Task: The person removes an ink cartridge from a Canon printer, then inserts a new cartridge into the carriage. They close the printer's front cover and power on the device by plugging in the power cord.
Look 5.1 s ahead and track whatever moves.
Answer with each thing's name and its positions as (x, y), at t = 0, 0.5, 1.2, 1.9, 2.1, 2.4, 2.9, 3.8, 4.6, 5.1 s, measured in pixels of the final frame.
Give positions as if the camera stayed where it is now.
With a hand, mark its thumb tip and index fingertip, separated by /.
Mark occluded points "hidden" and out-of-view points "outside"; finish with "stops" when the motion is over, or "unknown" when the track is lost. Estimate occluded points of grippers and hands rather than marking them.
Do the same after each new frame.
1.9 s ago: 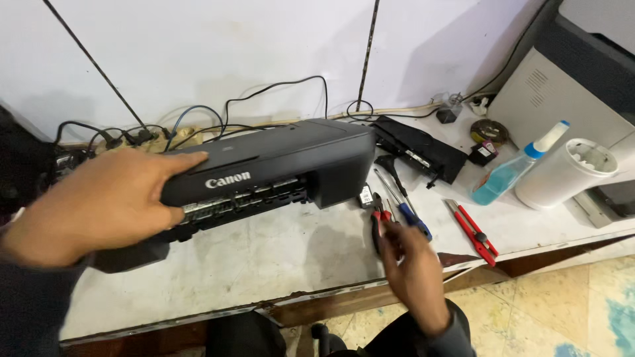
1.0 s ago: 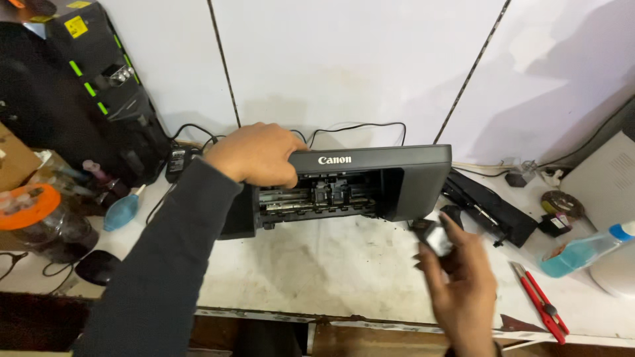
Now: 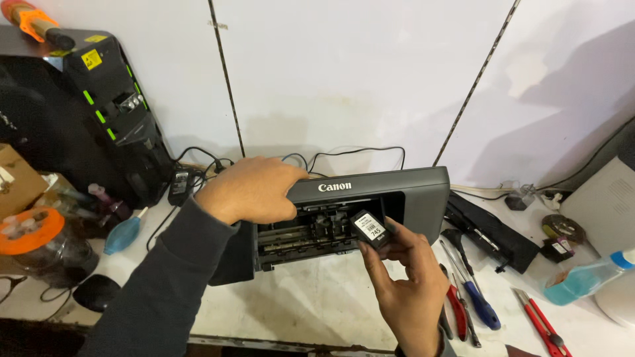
black Canon printer: (332, 213) (331, 207) (331, 210) (329, 211) (329, 212) (331, 214) (332, 216) (333, 217) (333, 242) (331, 247)
black 745 ink cartridge: (371, 228) (400, 253) (349, 243) (342, 231) (363, 245) (377, 250) (365, 248) (364, 252) (398, 298) (374, 282)
left hand: (279, 206)/(301, 196) (279, 199)/(300, 182) (279, 200)/(304, 172) (280, 200)/(294, 191) (279, 199)/(295, 192) (282, 205)/(306, 174) (280, 208)/(298, 194) (282, 211)/(299, 198) (293, 264)/(307, 237) (290, 280)/(306, 250)
right hand: (364, 247)/(387, 222) (384, 259)/(423, 238) (335, 263)/(377, 233) (334, 244)/(357, 222) (353, 260)/(379, 242) (367, 264)/(391, 251) (353, 265)/(372, 251) (350, 270)/(373, 267) (387, 314)/(409, 311) (359, 297)/(379, 289)

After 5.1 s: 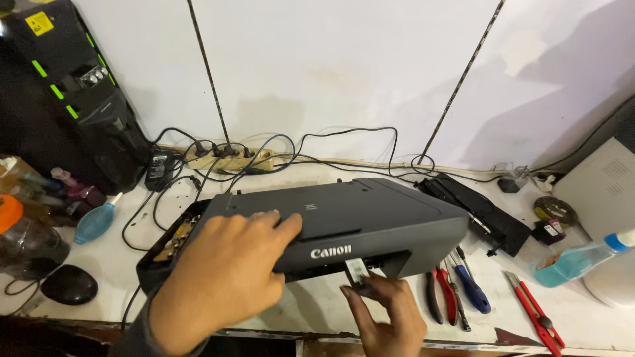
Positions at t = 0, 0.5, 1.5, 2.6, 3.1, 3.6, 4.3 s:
black Canon printer: (313, 236) (311, 229) (310, 231) (312, 207) (312, 204) (315, 205) (317, 207)
black 745 ink cartridge: (358, 273) hidden hidden (330, 219) stops
ink cartridge with white and blue label: hidden hidden hidden hidden (416, 283) (249, 320) (312, 286)
left hand: (267, 272)/(286, 239) (262, 256)/(284, 228) (263, 255)/(286, 225) (254, 202)/(267, 194) (257, 200)/(276, 190) (258, 200)/(275, 191) (256, 200)/(287, 185)
right hand: (343, 288)/(364, 279) (325, 263)/(339, 257) (337, 248)/(351, 259) (421, 242)/(431, 226) (412, 295)/(424, 258) (251, 327)/(245, 316) (300, 295)/(315, 288)

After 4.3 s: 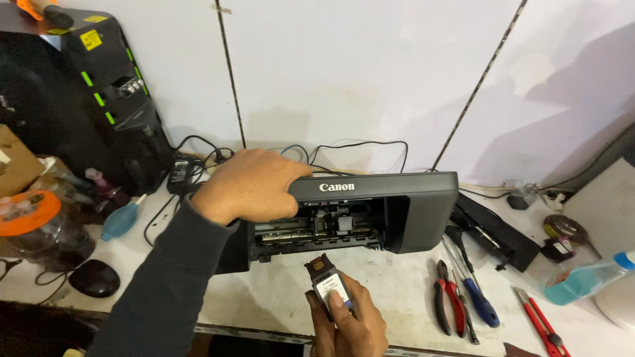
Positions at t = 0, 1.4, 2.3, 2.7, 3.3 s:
ink cartridge with white and blue label: (328, 285) (327, 221) (323, 231) stops
left hand: (279, 202)/(306, 190) (275, 204)/(297, 195) (271, 207)/(300, 195) (273, 210)/(296, 201) (274, 207)/(306, 191)
right hand: (316, 293)/(333, 285) (307, 239)/(324, 224) (329, 230)/(352, 220) (329, 225)/(350, 220) (323, 266)/(330, 237)

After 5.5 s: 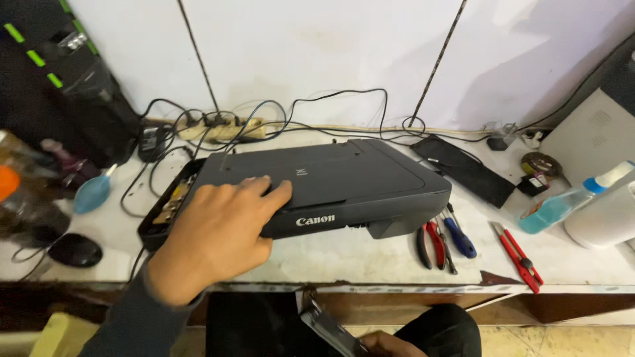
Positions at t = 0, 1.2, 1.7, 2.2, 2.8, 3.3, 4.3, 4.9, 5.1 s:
black Canon printer: (303, 198) (301, 235) (304, 236) (302, 236) (302, 236) (302, 236) (312, 229) (308, 202) (307, 195)
black printer front cover panel: hidden (312, 351) (311, 351) (310, 351) (352, 356) outside (334, 303) (309, 259) (304, 256)
left hand: (250, 233)/(286, 185) (248, 290)/(285, 249) (263, 299)/(293, 258) outside outside outside/(241, 354) (254, 277)/(307, 219) (250, 241)/(292, 181) (254, 227)/(296, 168)

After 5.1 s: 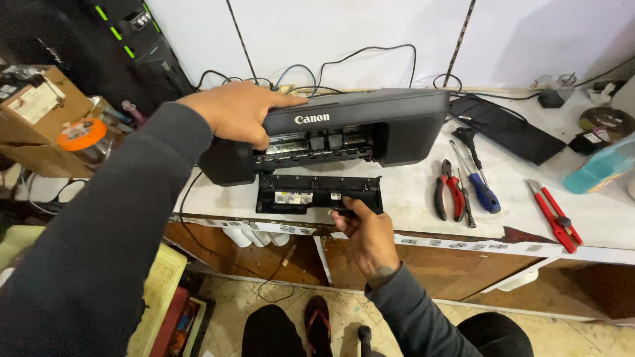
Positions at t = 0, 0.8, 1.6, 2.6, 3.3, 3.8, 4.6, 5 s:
black Canon printer: (316, 131) (316, 131) (322, 130) (322, 129) (329, 132) stops
black printer front cover panel: (319, 195) (320, 197) (318, 195) (325, 208) (318, 207) (316, 206) (315, 192) (313, 206)
right hand: (344, 203)/(343, 204) (351, 205)/(342, 204) (353, 200)/(346, 201) (345, 215)/(343, 218) (355, 219)/(350, 219) (349, 223)/(349, 219) (354, 201)/(352, 200) (346, 222)/(342, 222)

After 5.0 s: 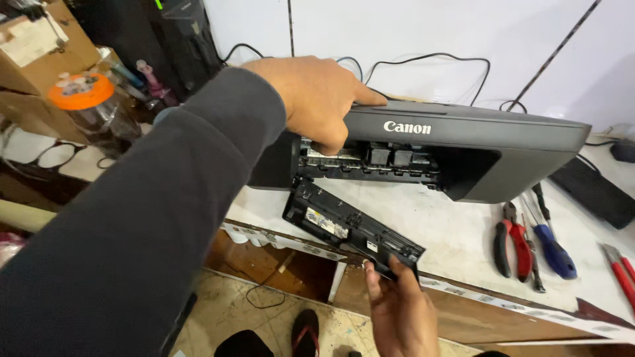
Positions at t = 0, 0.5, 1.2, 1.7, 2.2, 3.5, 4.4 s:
black Canon printer: (403, 146) (401, 147) (399, 145) (395, 146) (393, 143) stops
black printer front cover panel: (352, 230) (363, 221) (374, 228) (376, 235) (368, 231) (370, 213) (372, 209)
right hand: (394, 259)/(385, 257) (411, 246)/(406, 240) (412, 225)/(407, 231) (415, 229)/(409, 236) (410, 224)/(406, 229) (413, 200)/(410, 205) (418, 208)/(414, 211)

